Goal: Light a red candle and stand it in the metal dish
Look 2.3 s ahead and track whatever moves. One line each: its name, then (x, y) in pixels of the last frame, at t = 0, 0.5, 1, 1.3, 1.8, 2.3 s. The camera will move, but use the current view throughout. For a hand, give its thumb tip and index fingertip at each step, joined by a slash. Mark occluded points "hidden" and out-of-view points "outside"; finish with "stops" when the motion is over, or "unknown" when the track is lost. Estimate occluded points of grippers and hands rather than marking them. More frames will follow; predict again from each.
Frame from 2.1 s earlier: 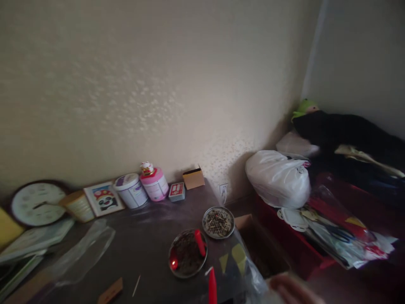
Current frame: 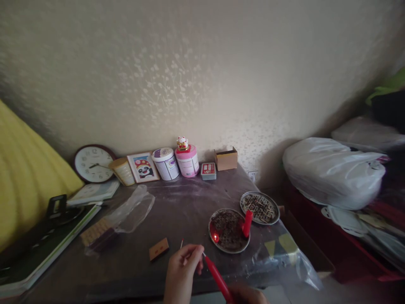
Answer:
long red candle: (220, 282) (229, 270) (236, 261) stops
left hand: (202, 245)/(203, 258) (184, 243)/(189, 248) (170, 243)/(176, 246) (172, 243)/(176, 246) (172, 242)/(177, 246) (183, 246)/(189, 250)

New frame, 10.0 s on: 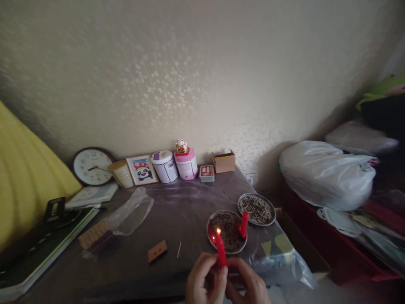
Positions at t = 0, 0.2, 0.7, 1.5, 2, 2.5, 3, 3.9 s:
right hand: (223, 275)/(220, 269) (222, 274)/(219, 269) (222, 272)/(219, 267) (222, 272)/(218, 266) (221, 274)/(216, 263) (222, 278)/(217, 260) (220, 278)/(215, 261) (223, 274)/(218, 266)

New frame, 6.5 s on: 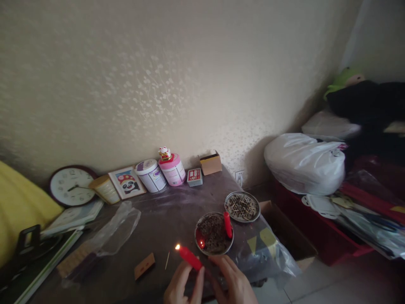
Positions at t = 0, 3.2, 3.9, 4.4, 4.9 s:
long red candle: (193, 261) (188, 228) stops
left hand: (198, 269)/(197, 262) (194, 233)/(192, 234) (193, 233)/(189, 235) (196, 233)/(192, 233) (193, 233)/(189, 234)
right hand: (216, 277)/(206, 261) (227, 260)/(227, 273) (229, 264)/(227, 273) stops

